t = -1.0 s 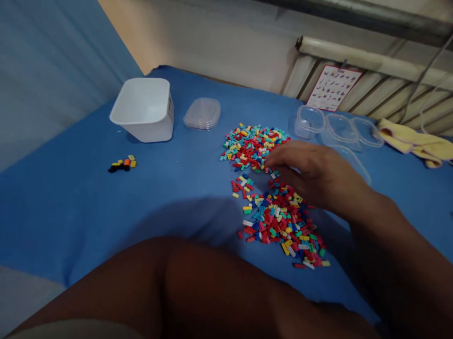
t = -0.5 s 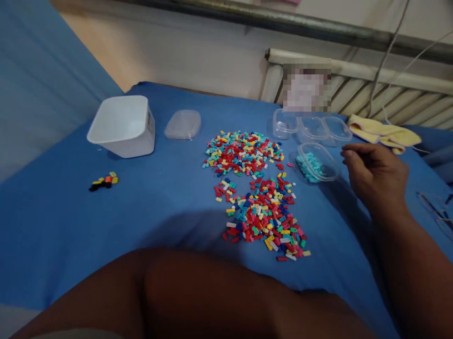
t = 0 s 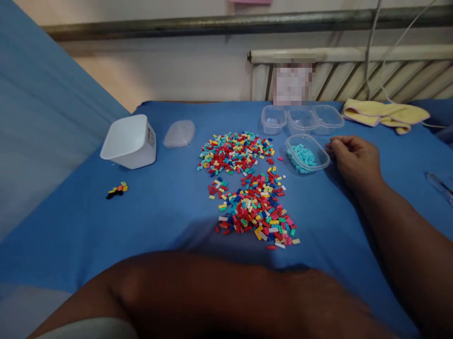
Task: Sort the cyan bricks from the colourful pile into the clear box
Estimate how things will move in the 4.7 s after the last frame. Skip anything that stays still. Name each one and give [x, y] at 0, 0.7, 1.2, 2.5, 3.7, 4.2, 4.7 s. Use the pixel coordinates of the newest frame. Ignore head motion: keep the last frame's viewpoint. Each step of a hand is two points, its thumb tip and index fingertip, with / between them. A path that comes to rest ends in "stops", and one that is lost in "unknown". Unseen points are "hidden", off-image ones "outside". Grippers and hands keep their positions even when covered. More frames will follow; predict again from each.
left hand: outside [261, 178]/[255, 152] [259, 183]/[255, 158] [307, 265]/[308, 214] [230, 172]/[234, 171] [225, 179]/[231, 175] [219, 175]/[223, 175]
right hand: [330, 142]/[329, 142] [325, 147]/[324, 143] [324, 147]/[322, 144] [323, 149]/[320, 147] [319, 146]/[316, 150] [322, 145]/[317, 152] [320, 149]/[318, 155]

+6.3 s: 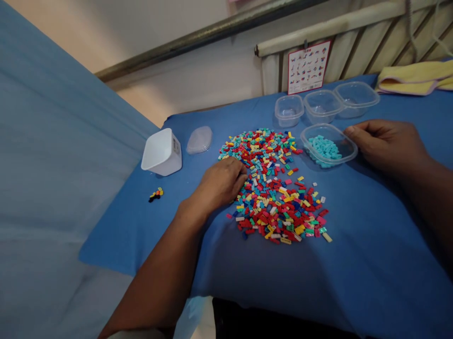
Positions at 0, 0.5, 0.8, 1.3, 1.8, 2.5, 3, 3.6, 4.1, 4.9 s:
left hand: [246, 175]/[244, 178] [242, 179]/[245, 181] [243, 171]/[244, 172] [292, 153]/[298, 153] [266, 143]/[269, 143] [249, 171]/[256, 174] [252, 166]/[259, 168] [243, 174]/[247, 179] [243, 184]/[246, 190] [279, 164]/[275, 168]

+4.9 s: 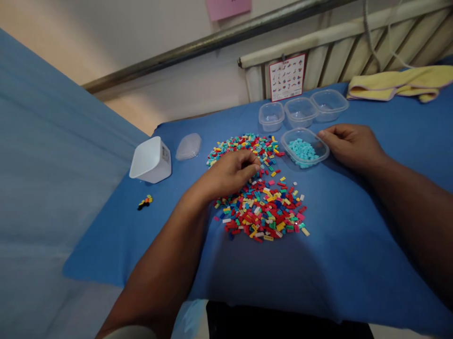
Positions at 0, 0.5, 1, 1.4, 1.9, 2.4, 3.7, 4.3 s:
left hand: [260, 168]/[258, 172] [278, 151]/[278, 153] [234, 192]/[242, 192] [234, 189]/[237, 193] [234, 188]/[237, 187] [240, 183]/[237, 175] [239, 167]/[245, 167] [233, 167]/[239, 165]

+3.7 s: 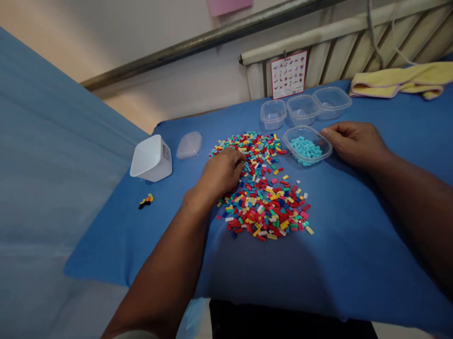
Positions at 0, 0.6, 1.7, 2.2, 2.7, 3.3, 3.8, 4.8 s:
left hand: [241, 165]/[247, 165] [234, 165]/[240, 163] [243, 173]/[251, 171] [240, 176]/[251, 172] [243, 178]/[252, 178] [241, 175]/[247, 177] [238, 177]/[247, 178] [246, 165]/[246, 160]

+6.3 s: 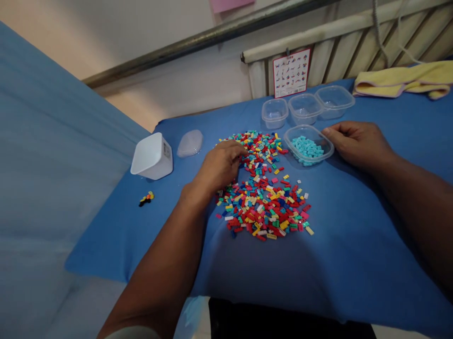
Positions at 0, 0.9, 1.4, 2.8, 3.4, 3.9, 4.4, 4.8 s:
left hand: [238, 159]/[251, 158] [241, 170]/[256, 174] [235, 159]/[248, 157] [243, 181]/[244, 182] [245, 163]/[250, 163] [241, 167]/[247, 167] [243, 170]/[248, 170] [243, 168]/[250, 169]

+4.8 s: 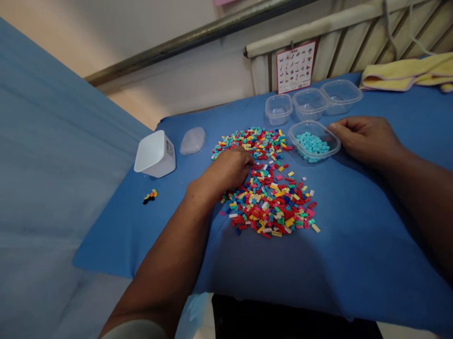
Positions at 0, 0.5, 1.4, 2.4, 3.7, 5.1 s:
left hand: [246, 165]/[253, 166] [248, 163]/[251, 165] [294, 139]/[304, 135] [250, 161]/[266, 158] [242, 158]/[253, 155] [235, 156]/[251, 148]

